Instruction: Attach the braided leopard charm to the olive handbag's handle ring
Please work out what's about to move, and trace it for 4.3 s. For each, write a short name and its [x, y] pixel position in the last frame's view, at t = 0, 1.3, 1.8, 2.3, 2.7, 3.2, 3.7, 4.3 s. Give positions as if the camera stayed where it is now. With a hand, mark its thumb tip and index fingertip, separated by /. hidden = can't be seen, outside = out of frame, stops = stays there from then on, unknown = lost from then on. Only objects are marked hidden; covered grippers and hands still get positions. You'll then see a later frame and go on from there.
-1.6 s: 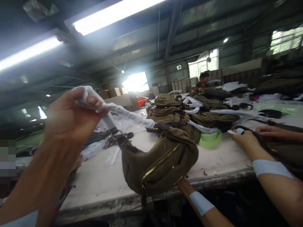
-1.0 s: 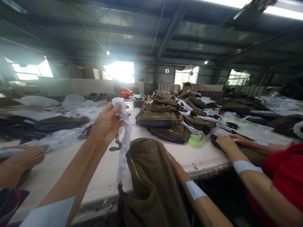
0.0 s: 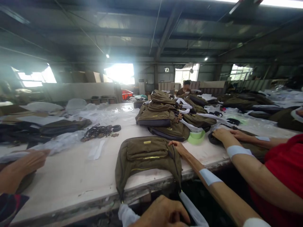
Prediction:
olive handbag with white-wrapped handle: [148, 159] [147, 150] [156, 149] [152, 176] [157, 176] [142, 166] [146, 175] [141, 168]
left hand: outside/[191, 225] [143, 158]/[142, 143] [135, 142]/[142, 138] [142, 136]/[142, 125] [137, 156]/[133, 150] [117, 153]/[116, 145] [153, 172]/[154, 159] [143, 162]/[145, 154]
right hand: [170, 148]/[169, 147] [168, 139]/[168, 139] [179, 141]/[176, 134] [134, 214]/[131, 202] [185, 151]/[187, 150] [164, 139]/[163, 135] [159, 135]/[163, 131] [151, 129]/[148, 124]

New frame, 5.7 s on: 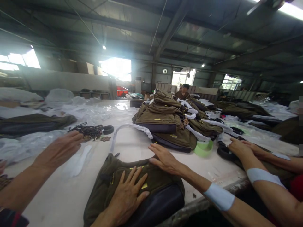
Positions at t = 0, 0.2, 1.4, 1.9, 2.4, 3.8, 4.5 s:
olive handbag with white-wrapped handle: [136, 190] [137, 190] [137, 182] stops
braided leopard charm with gold ring: hidden hidden hidden [97, 134] [98, 122] [156, 150] [157, 146]
left hand: [147, 192]/[148, 175] [147, 190]/[147, 174] [42, 121]/[51, 122] [42, 141]/[50, 140] [124, 160]/[127, 157] [157, 142]/[158, 140] [156, 146]/[157, 142]
right hand: [150, 165]/[148, 152] [149, 168]/[146, 157] [100, 133]/[96, 133] [101, 132]/[99, 133] [104, 118]/[105, 118] [159, 140]/[158, 141] [159, 138]/[160, 142]

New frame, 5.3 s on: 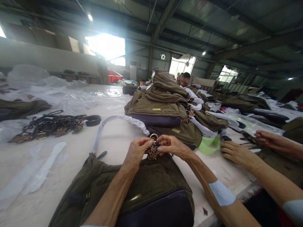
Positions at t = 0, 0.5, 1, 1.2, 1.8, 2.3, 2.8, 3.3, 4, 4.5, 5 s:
braided leopard charm with gold ring: [153, 148] [158, 152] [157, 151] [157, 151] [156, 151] [157, 150] [157, 150] [157, 147] [156, 145] [156, 146] [154, 147]
right hand: [158, 145]/[158, 144] [161, 139]/[160, 138] [160, 139]/[159, 140] [159, 141]/[158, 141] [160, 146]/[156, 138] [156, 147]/[155, 138] [156, 147]/[155, 141] [157, 144]/[158, 143] [156, 146]/[156, 140] [156, 147]/[155, 142] [156, 144]/[156, 143]

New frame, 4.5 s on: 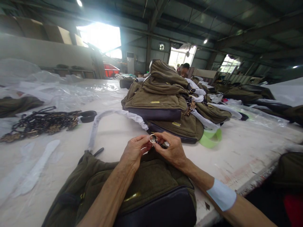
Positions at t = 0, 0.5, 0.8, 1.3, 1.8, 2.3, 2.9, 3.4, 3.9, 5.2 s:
braided leopard charm with gold ring: [155, 142] [152, 143] [157, 142] [158, 144] [156, 144] [157, 144] [156, 148] [154, 155] [154, 156] [158, 139]
left hand: [153, 136]/[152, 138] [154, 136]/[153, 139] [155, 135]/[157, 138] [159, 139]/[159, 138] [157, 137]/[155, 135] [158, 139]/[157, 135] [156, 141]/[156, 139] [155, 156]/[159, 150] [155, 155]/[157, 149] [157, 138]/[158, 137]
right hand: [155, 142]/[154, 137] [154, 140]/[154, 138] [157, 135]/[160, 137] [162, 132]/[165, 133] [160, 138]/[164, 138] [161, 134]/[161, 135] [161, 140]/[160, 142] [159, 149]/[160, 151] [159, 154]/[159, 156] [162, 135]/[162, 135]

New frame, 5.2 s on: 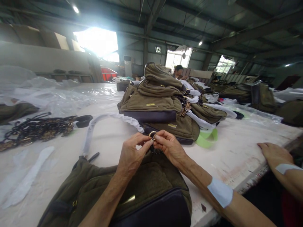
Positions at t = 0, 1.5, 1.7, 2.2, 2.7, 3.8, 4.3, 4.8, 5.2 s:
braided leopard charm with gold ring: [152, 142] [152, 141] [151, 145] [148, 151] [147, 152] [146, 156] stops
left hand: [151, 140]/[152, 140] [152, 139]/[151, 137] [150, 138]/[153, 136] [148, 139]/[149, 142] [145, 138]/[145, 140] [149, 140]/[146, 144] [150, 143]/[147, 147] [149, 140]/[147, 144] [150, 140]/[149, 141]
right hand: [156, 137]/[157, 138] [153, 141]/[157, 140] [151, 143]/[153, 130] [148, 150]/[152, 138] [151, 144]/[148, 142] [148, 146]/[148, 138] [151, 142]/[150, 141] [147, 148]/[145, 136] [147, 147]/[145, 137]

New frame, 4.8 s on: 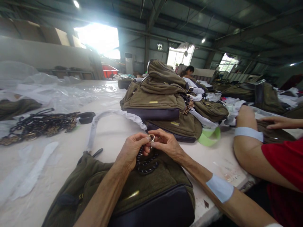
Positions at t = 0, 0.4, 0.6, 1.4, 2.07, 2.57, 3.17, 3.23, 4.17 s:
olive handbag with white-wrapped handle: [127, 192] [127, 192] [127, 192] [127, 192] [127, 192] [127, 192] [126, 190] [126, 190] outside
braided leopard charm with gold ring: [149, 152] [150, 152] [151, 151] [153, 148] [153, 145] [159, 140] [197, 133] [191, 135] [190, 150]
left hand: [153, 137]/[150, 140] [154, 137]/[153, 138] [154, 137]/[154, 136] [155, 138]/[157, 136] [154, 137]/[155, 133] [154, 138]/[154, 133] unknown
right hand: [151, 145]/[148, 133] [151, 144]/[149, 134] [152, 142]/[151, 133] [154, 139]/[152, 131] [154, 138]/[152, 131] [160, 133]/[159, 126] [194, 129]/[191, 122] [189, 132]/[185, 126] [190, 152]/[182, 145]

